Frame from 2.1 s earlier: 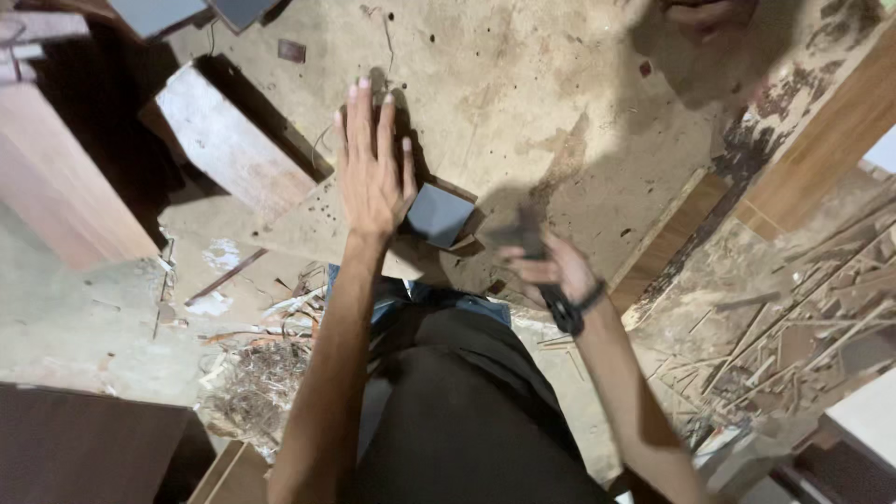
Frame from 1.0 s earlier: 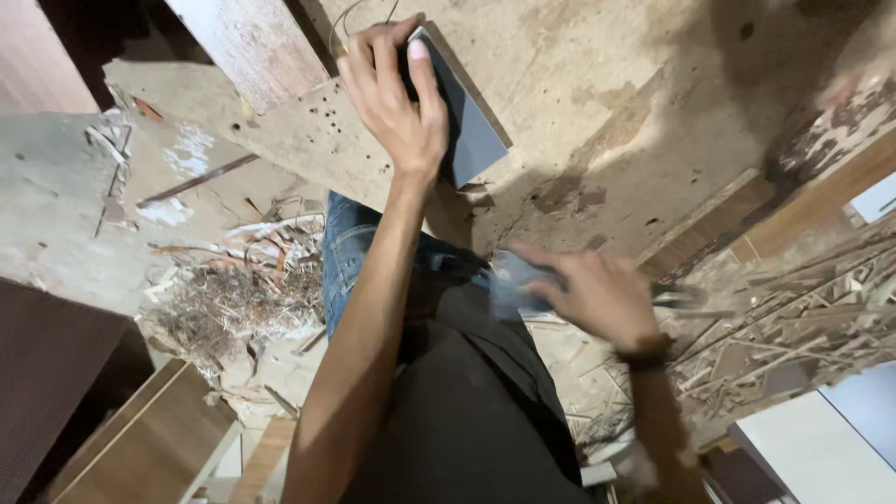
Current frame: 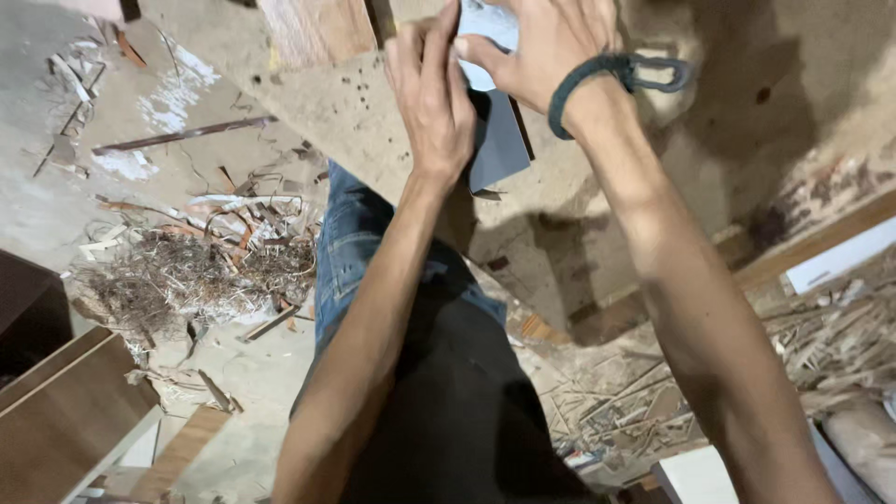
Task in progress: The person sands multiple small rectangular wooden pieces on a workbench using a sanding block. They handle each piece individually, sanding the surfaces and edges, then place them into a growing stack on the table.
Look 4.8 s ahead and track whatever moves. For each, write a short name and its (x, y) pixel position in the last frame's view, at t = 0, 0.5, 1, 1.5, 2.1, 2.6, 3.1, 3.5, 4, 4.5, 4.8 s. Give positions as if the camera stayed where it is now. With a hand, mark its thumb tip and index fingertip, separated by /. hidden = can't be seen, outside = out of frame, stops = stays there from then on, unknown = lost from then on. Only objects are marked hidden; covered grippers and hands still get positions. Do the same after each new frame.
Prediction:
metal scraper with black handle: (497, 42) (532, 151) (501, 240) (517, 150) (621, 275) (527, 250) (524, 223) (554, 256) (536, 217) (506, 188) (496, 72)
gray laminated wood piece: (490, 119) (419, 161) (479, 169) (481, 154) (435, 178) (460, 199) (471, 192) (472, 184) (476, 159) (472, 111) (472, 123)
left hand: (452, 62)/(452, 12) (505, 141)/(507, 126) (473, 115)/(473, 91) (470, 81)/(478, 53) (485, 148)/(536, 91) (445, 242)/(460, 148) (450, 222)/(474, 140) (531, 262)/(531, 142) (408, 154)/(360, 120) (455, 74)/(463, 30) (453, 75)/(460, 34)
right hand: (465, 58)/outside (500, 154)/(528, 105) (484, 232)/(511, 199) (468, 91)/(511, 20) (678, 255)/(606, 233) (553, 237)/(520, 267) (545, 172)/(524, 217) (543, 281)/(601, 227) (517, 217)/(561, 169) (485, 186)/(510, 142) (472, 89)/(498, 33)

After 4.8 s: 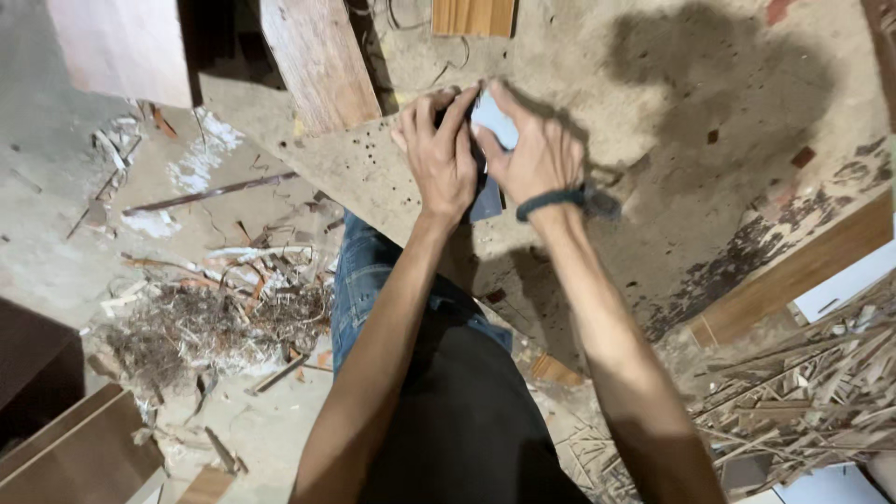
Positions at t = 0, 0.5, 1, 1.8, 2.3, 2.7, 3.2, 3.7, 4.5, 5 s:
metal scraper with black handle: (498, 126) (509, 175) (493, 201) (474, 208) (550, 237) (519, 253) (521, 278) (581, 311) (545, 286) (558, 317)
gray laminated wood piece: (480, 168) (421, 200) (426, 211) (447, 206) (414, 169) (422, 134) stops
golden woodgrain piece: hidden outside outside outside outside outside outside (487, 262) (482, 248) (483, 240)
left hand: (462, 129)/(468, 96) (457, 149)/(452, 105) (407, 182)/(379, 136) (441, 174)/(435, 136) (463, 173)/(349, 119) outside outside (438, 228)/(501, 219) (464, 191)/(447, 163) (455, 194)/(435, 171)
right hand: (479, 140)/(499, 95) (499, 180)/(516, 135) (478, 198)/(491, 151) (450, 200)/(472, 161) (546, 226)/(566, 202) (520, 244)/(534, 231) (521, 267)/(540, 250) (620, 314)/(563, 315) (565, 255)/(537, 286) (545, 338)/(588, 300)

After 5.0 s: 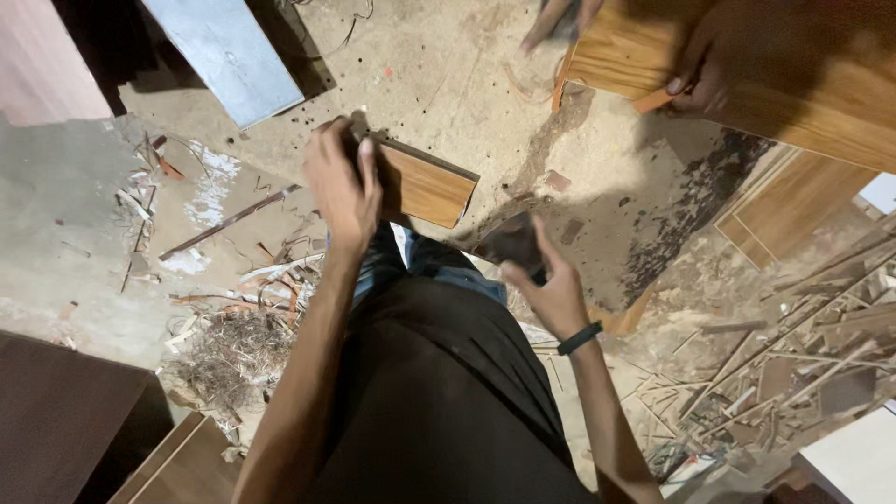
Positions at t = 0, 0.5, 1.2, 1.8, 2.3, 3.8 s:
metal scraper with black handle: (512, 246) (502, 220) (414, 154) (431, 177) (382, 100) (342, 86)
golden woodgrain piece: (417, 185) (421, 180) (395, 150) (401, 140) (399, 148) (370, 176)
left hand: (363, 140)/(343, 124) (368, 175)/(337, 176) (364, 117)/(363, 93) (366, 119)/(362, 92) (333, 123)/(330, 131) (323, 166)/(300, 154)
right hand: (505, 271)/(540, 221) (481, 228)/(515, 173) (394, 160)/(391, 98) (406, 169)/(412, 113) (389, 113)/(377, 63) (348, 113)/(370, 87)

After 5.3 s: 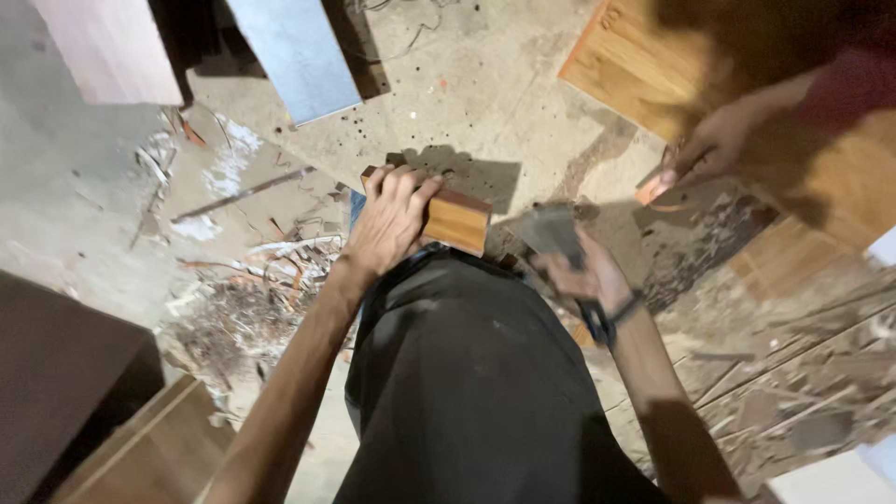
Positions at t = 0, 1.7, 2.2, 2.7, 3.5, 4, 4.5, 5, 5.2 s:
metal scraper with black handle: (554, 238) (420, 115) (463, 154) (465, 137) (431, 127) (405, 113) (618, 272) (579, 188) (579, 177)
golden woodgrain piece: (441, 217) (400, 131) (379, 175) (397, 126) (384, 125) (364, 118) (390, 130) (278, 35) (279, 14)
left hand: (424, 217)/(435, 153) (373, 105)/(364, 84) (391, 115)/(387, 108) (364, 105)/(337, 65) (347, 91)/(342, 57) (335, 90)/(332, 69) (449, 106)/(337, 150) (376, 73)/(235, 54) (388, 18)/outside
right hand: (574, 221)/(539, 230) (412, 132)/(393, 77) (441, 165)/(454, 118) (452, 134)/(467, 81) (420, 135)/(418, 82) (377, 112)/(369, 63) (629, 171)/(615, 187) (578, 181)/(597, 154) (568, 159)/(587, 134)

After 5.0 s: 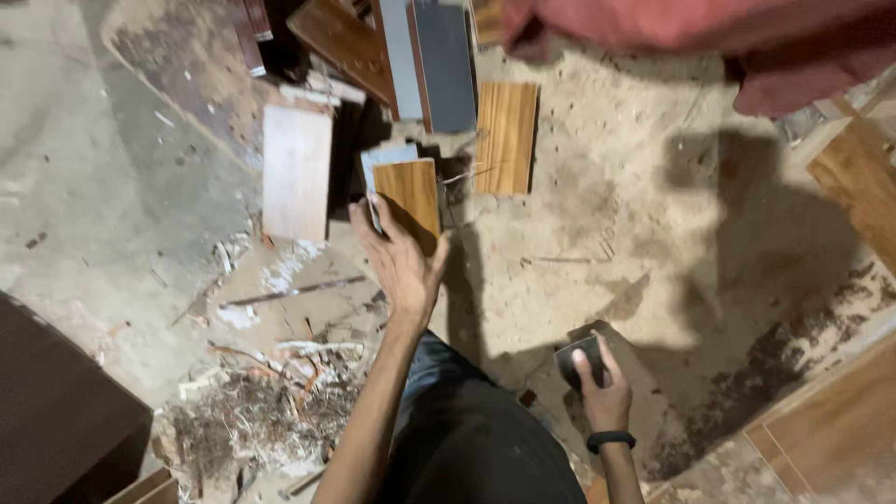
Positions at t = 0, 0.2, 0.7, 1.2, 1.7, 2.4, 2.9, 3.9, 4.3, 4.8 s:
metal scraper with black handle: (582, 361) (583, 351) (569, 319) (560, 350) (550, 384) (603, 441) (535, 374) (523, 327) (514, 335) (484, 282)
golden woodgrain piece: (409, 203) (421, 197) (445, 245) stops
brown woodgrain piece: hidden outside outside outside (503, 344) (494, 336) (482, 307) (474, 295) (478, 297) (481, 313)
left hand: (456, 238)/(373, 203) (479, 212)/(387, 177) outside (460, 12)/outside (465, 321)/(515, 305) (471, 324)/(508, 310) (425, 316)/(439, 302) (449, 271)/(452, 255) (464, 266)/(463, 257) (458, 271)/(464, 261)
right hand: (583, 355)/(600, 338) (577, 334)/(594, 319) (559, 316)/(599, 272) (643, 450)/(624, 450) (581, 378)/(537, 378) (612, 406)/(583, 393) (526, 378)/(557, 347) (516, 326)/(518, 302) (514, 340)/(523, 316) (477, 278)/(486, 258)

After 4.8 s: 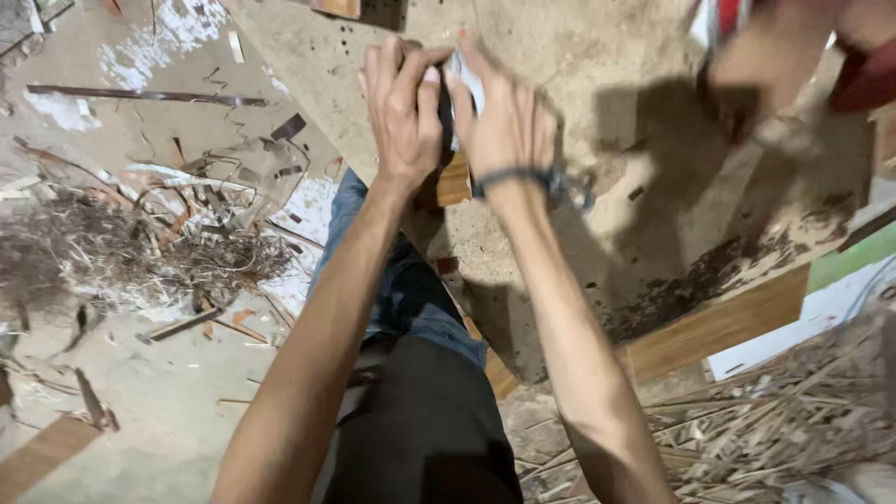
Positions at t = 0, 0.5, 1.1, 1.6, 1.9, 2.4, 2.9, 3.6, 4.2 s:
metal scraper with black handle: (465, 91) (478, 163) (496, 217) (480, 229) (475, 133) (501, 65) (601, 348) (504, 196) (508, 193)
brown woodgrain piece: (448, 140) (383, 150) (451, 137) (454, 144) (445, 121) (448, 125) (434, 152) (436, 156) (447, 151)
left hand: (429, 62)/(441, 48) (435, 96)/(425, 80) (421, 86)/(392, 65) (472, 62)/(449, 49) (441, 56)/(450, 50) (417, 55)/(417, 28) (479, 158)/(509, 110) (430, 197)/(473, 122) (418, 154)/(477, 128)
right hand: (457, 81)/(475, 52) (472, 150)/(488, 120) (502, 205)/(519, 178) (485, 201)/(504, 176) (477, 117)/(487, 85) (502, 49)/(535, 38) (589, 293)/(565, 278) (525, 170)/(500, 204) (523, 171)/(497, 206)

